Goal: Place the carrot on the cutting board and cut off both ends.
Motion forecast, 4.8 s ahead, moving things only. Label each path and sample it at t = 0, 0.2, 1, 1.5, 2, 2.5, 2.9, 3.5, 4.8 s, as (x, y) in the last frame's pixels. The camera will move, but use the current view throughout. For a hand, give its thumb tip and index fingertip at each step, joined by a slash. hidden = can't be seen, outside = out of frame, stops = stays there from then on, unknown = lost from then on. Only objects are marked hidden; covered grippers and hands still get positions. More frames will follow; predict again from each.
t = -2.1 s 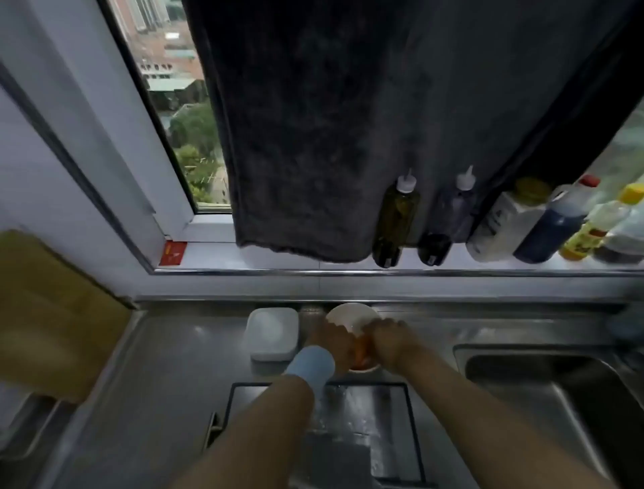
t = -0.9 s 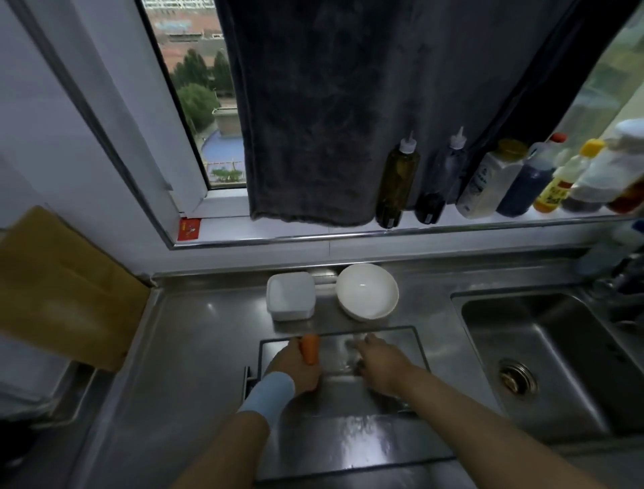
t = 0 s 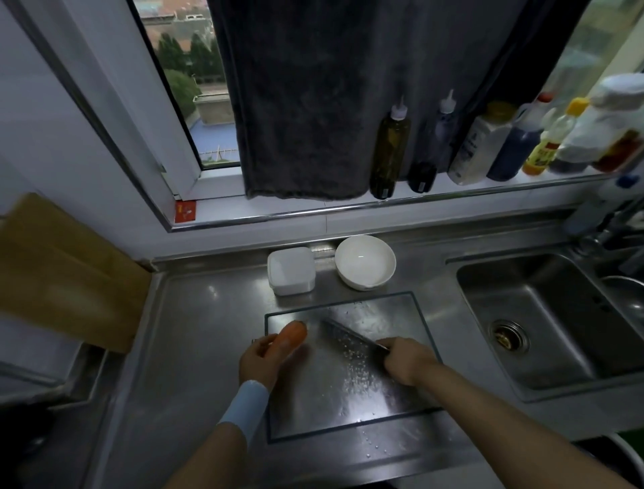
orange carrot: (287, 340) (308, 351) (322, 348) (320, 348) (323, 349) (322, 348) (322, 348) hidden (320, 351)
steel kitchen cleaver: (357, 338) (356, 319) (329, 333) (314, 336) (327, 333) (322, 328) (318, 328) (341, 297) (331, 313)
round carrot stem end: hidden hidden hidden hidden hidden hidden (335, 329) (337, 334) (283, 319)
left hand: (292, 340)/(281, 338) (319, 352)/(301, 350) (325, 349)/(323, 334) (324, 350)/(318, 331) (325, 352)/(318, 333) (326, 348)/(322, 335) (325, 353)/(320, 336) (345, 332)/(332, 313) (336, 358)/(324, 340)
right hand: (386, 358)/(374, 351) (376, 343)/(373, 351) (353, 342)/(353, 353) (358, 357)/(344, 346) (361, 351)/(357, 355) (347, 345)/(346, 351) (340, 349)/(339, 356) (364, 316)/(367, 326) (349, 329)/(353, 346)

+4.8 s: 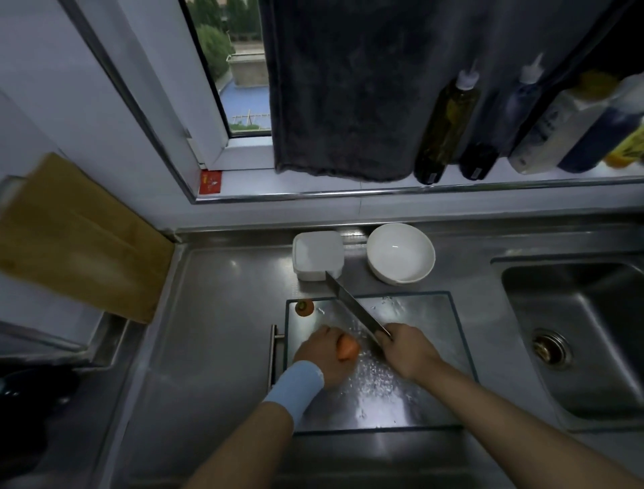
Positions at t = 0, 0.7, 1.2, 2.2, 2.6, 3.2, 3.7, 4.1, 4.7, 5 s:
orange carrot: (343, 349) (368, 356) (371, 340) (364, 342) (365, 343) (366, 344) (366, 345) (364, 348) stops
steel kitchen cleaver: (357, 308) (386, 316) (400, 313) (373, 324) (373, 325) (373, 326) (371, 310) (369, 319) (363, 318) (362, 319)
left hand: (360, 359)/(348, 336) (359, 373)/(356, 344) (378, 353)/(374, 327) (363, 343)/(366, 335) (365, 343)/(367, 338) (363, 360)/(370, 351) (366, 343)/(367, 344) (364, 343)/(369, 342) stops
right hand: (377, 330)/(380, 348) (407, 343)/(412, 362) (418, 341)/(420, 359) (392, 353)/(391, 365) (392, 356)/(391, 368) (393, 357)/(392, 372) (395, 340)/(397, 354) (395, 347)/(398, 359) (401, 360)/(401, 353) (400, 357)/(400, 354)

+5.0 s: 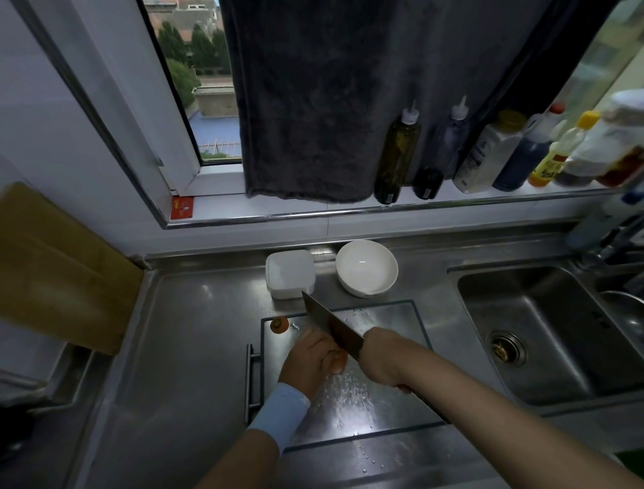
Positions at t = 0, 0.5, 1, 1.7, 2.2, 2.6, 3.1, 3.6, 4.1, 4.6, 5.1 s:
steel kitchen cleaver: (333, 326) (329, 325) (326, 322) (317, 326) (317, 324) (317, 324) (317, 325) (318, 328) (319, 330) (326, 342) (317, 313)
left hand: (334, 352)/(340, 351) (335, 350)/(339, 352) (334, 349)/(336, 352) (336, 348)/(339, 349) (333, 348)/(336, 352) (333, 348)/(337, 349) (329, 348)/(335, 347) (331, 352)/(336, 353) (332, 356)/(336, 361) (332, 351)/(333, 352) (310, 343)/(308, 336)
right hand: (370, 358)/(369, 356) (373, 357)/(376, 364) (358, 354)/(367, 356) (356, 363)/(365, 365) (355, 361)/(361, 365) (350, 364)/(356, 365) (343, 359)/(347, 361) (343, 370)/(343, 370) (338, 372)/(343, 377) (348, 383)/(353, 390) (339, 350)/(343, 360)

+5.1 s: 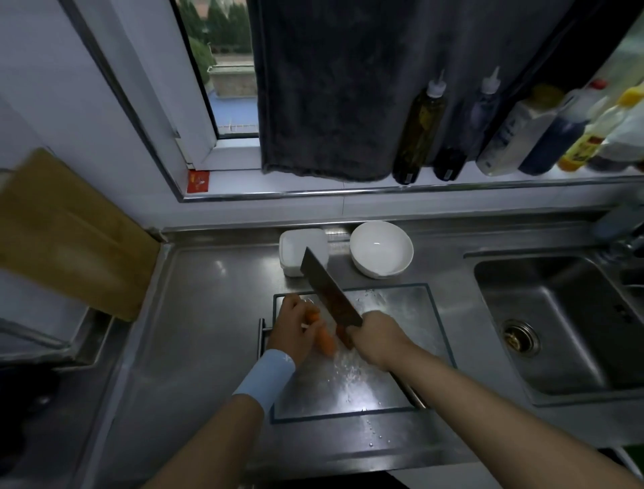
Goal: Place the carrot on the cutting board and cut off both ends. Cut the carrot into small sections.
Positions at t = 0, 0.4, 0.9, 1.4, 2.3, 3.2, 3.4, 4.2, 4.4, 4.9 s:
orange carrot: (344, 334) (344, 334) (349, 312) (344, 321) (337, 322) (368, 329) (371, 332) (368, 339) stops
steel kitchen cleaver: (330, 289) (356, 272) (373, 287) (363, 300) (364, 308) (380, 313) (385, 318) (368, 324) (371, 324) (374, 320)
lengthwise carrot half: (323, 336) (317, 346) (326, 351) (326, 351) (301, 344) (294, 333) stops
left hand: (322, 319)/(320, 313) (313, 322)/(302, 328) (363, 321)/(358, 313) (338, 326)/(336, 310) (306, 350)/(304, 330) (370, 338)/(364, 319) (373, 342)/(371, 323) (371, 351)/(367, 333) stops
right hand: (351, 327)/(355, 337) (389, 304)/(394, 317) (402, 315)/(403, 322) (392, 325)/(394, 335) (388, 336)/(386, 344) (406, 330)/(405, 341) (410, 332)/(411, 346) (403, 348)/(396, 351) (411, 349)/(402, 352) (412, 345)/(405, 345)

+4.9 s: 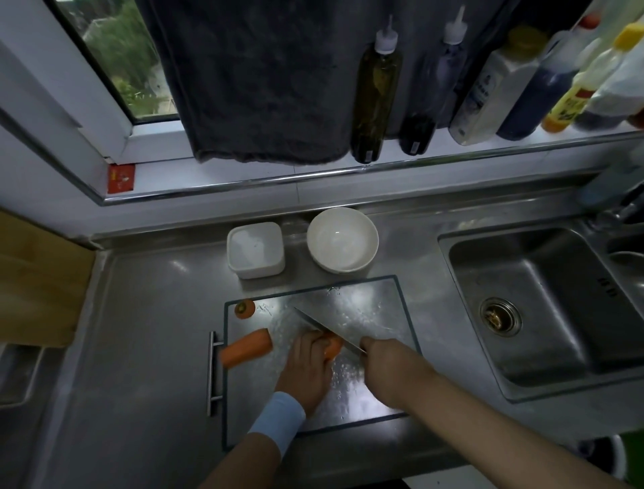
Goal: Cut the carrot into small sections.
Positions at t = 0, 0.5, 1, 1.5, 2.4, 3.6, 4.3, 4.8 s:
steel kitchen cleaver: (329, 332) (322, 323) (330, 333) (323, 343) (315, 325) (316, 341) (322, 336) (312, 328)
right hand: (371, 358)/(364, 358) (355, 354)/(351, 356) (362, 362)/(362, 366) (373, 374)/(366, 370) (349, 356)/(348, 359) (362, 373)/(359, 373) (363, 372)/(358, 373) (343, 361)/(342, 365)

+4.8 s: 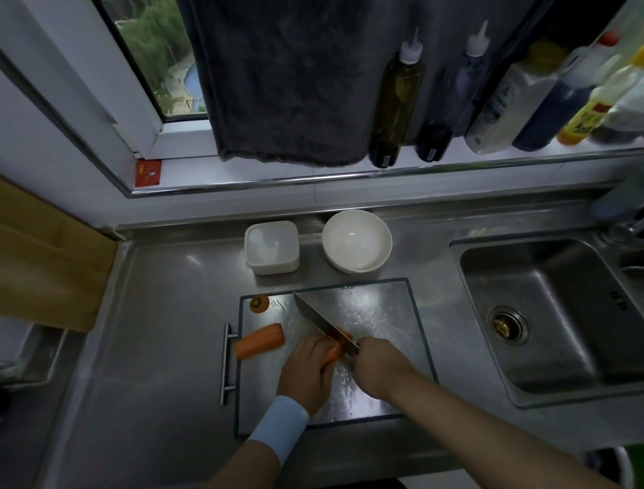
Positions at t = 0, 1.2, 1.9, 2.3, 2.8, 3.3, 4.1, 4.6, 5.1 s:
steel kitchen cleaver: (326, 324) (324, 338) (325, 333) (323, 330) (331, 340) (316, 340) (324, 339) (314, 328) (330, 340)
left hand: (335, 355)/(338, 341) (333, 361)/(335, 347) (334, 360)/(339, 351) (332, 361)/(336, 350) stops
right hand: (355, 358)/(353, 361) (377, 398)/(361, 367) (364, 372)/(351, 341) (354, 365)/(346, 346) (365, 381)/(357, 370) (372, 395)/(354, 366) (369, 386)/(353, 363) (347, 363)/(341, 345) (361, 373)/(356, 367)

